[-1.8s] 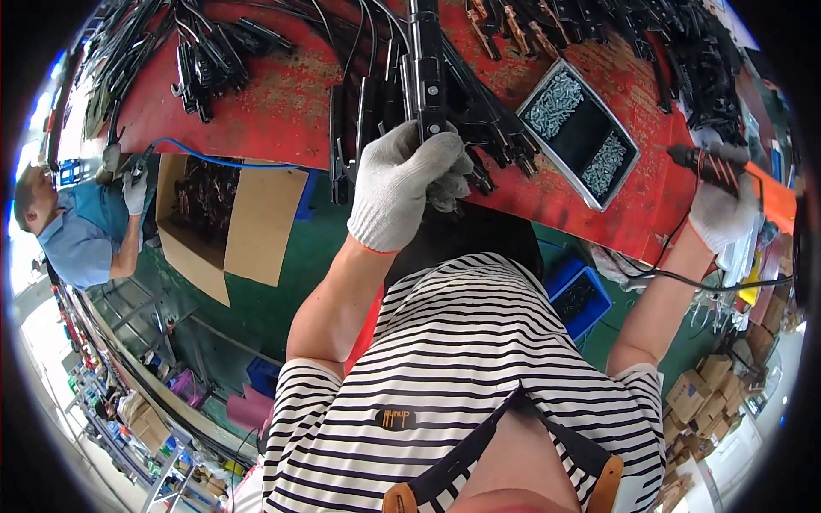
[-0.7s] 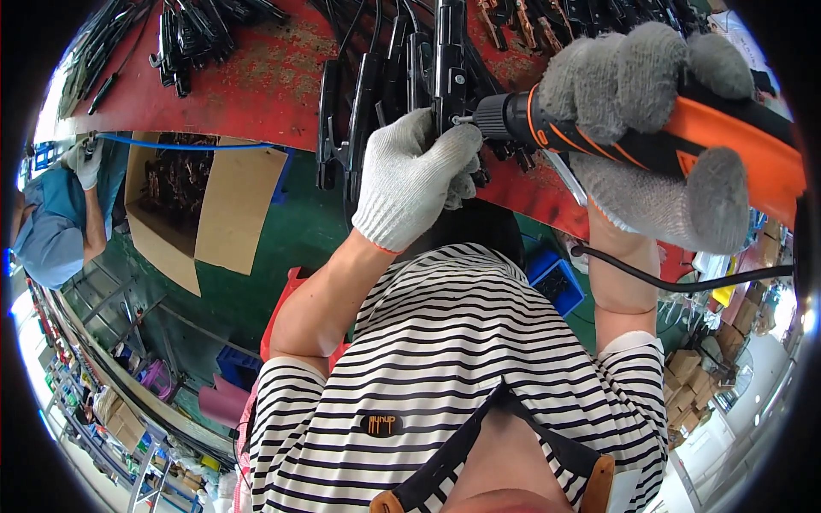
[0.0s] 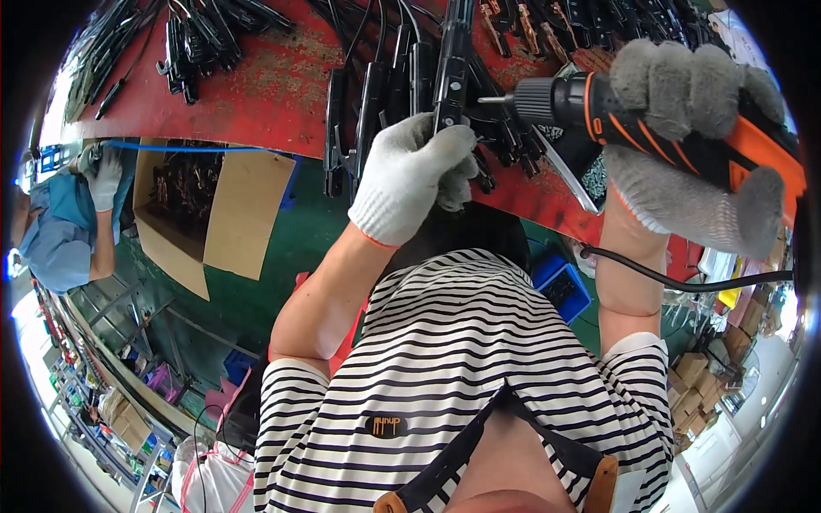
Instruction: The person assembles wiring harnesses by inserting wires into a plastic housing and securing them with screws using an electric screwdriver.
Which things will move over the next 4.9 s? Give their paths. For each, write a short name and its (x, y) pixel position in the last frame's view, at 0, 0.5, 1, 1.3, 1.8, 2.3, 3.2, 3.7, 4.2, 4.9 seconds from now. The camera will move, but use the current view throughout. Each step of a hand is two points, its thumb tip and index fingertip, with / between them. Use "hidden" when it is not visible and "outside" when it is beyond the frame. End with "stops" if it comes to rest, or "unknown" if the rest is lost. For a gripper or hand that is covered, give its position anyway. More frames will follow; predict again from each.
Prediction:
orange and black electric screwdriver: (667, 126) (626, 63) (585, 17) (580, 7) outside (570, 6) (711, 158) (665, 196) (662, 206) (662, 206)
black clamp housing with cable: (452, 83) (425, 78) (440, 83) (444, 81) (444, 83) (442, 84) (443, 106) (443, 106) (443, 106) hidden
left hand: (465, 129)/(465, 142) (423, 89)/(439, 116) (456, 113)/(455, 137) (458, 113)/(457, 138) (458, 115)/(455, 134) (455, 118)/(455, 139) (486, 171)/(438, 185) outside outside outside
right hand: (761, 216)/(752, 84) (721, 107)/(677, 13) (681, 34)/outside (659, 1)/outside outside outside (732, 143)/(719, 145) (656, 192)/(672, 195) (568, 56)/(569, 37) (547, 34)/(528, 21)

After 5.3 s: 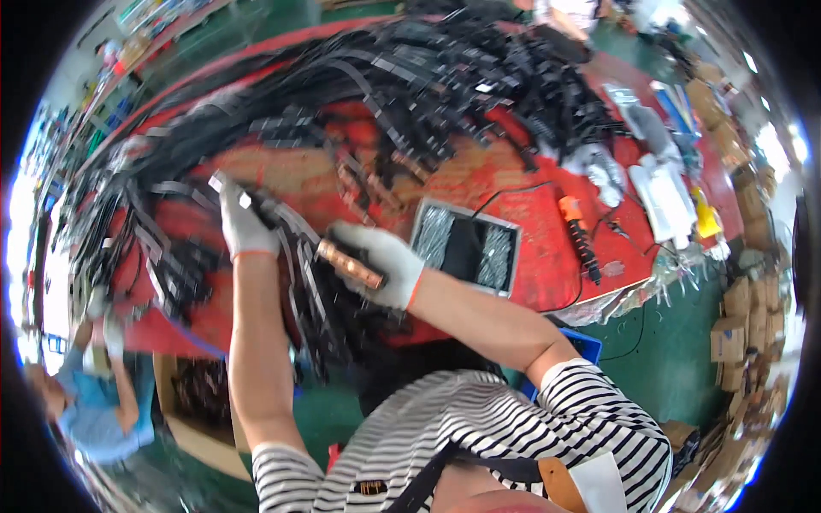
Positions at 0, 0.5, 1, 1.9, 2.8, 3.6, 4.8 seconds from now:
copper-jawed clamp with black housing and cable: (331, 251) (311, 278) (325, 276) (309, 274) (314, 283) (307, 291) (316, 287)
left hand: (233, 179)/(243, 186) (273, 243)/(291, 247) (308, 264)/(325, 254) (292, 265)/(314, 249) (289, 262)/(303, 255) (328, 316)/(342, 312) (334, 310)/(341, 305)
right hand: (338, 228)/(331, 244) (320, 257)/(312, 242) (322, 247)/(318, 232) (321, 260)/(313, 243) (319, 303)/(318, 283) (314, 299)/(303, 285) (448, 244)/(443, 240)

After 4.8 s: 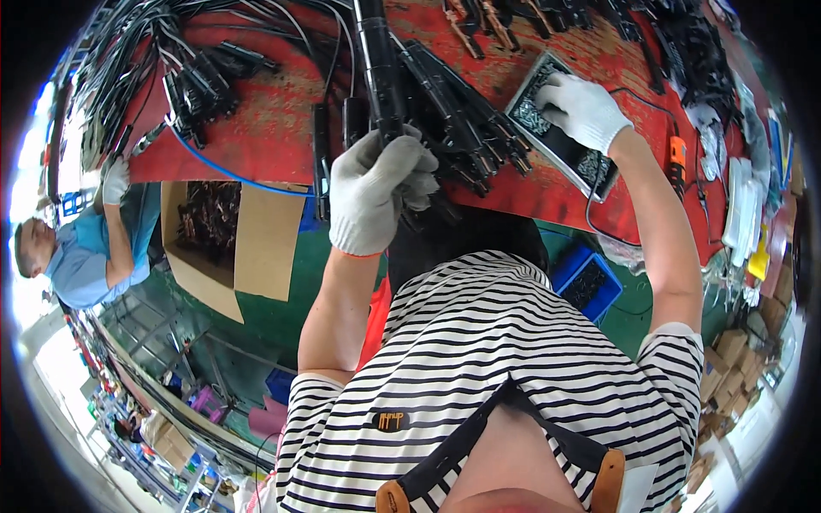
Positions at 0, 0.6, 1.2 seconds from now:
left hand: (405, 138)/(412, 136) (414, 139)/(420, 144) (397, 149)/(404, 155)
right hand: (549, 114)/(544, 107) (440, 102)/(432, 93) (379, 115)/(401, 90)

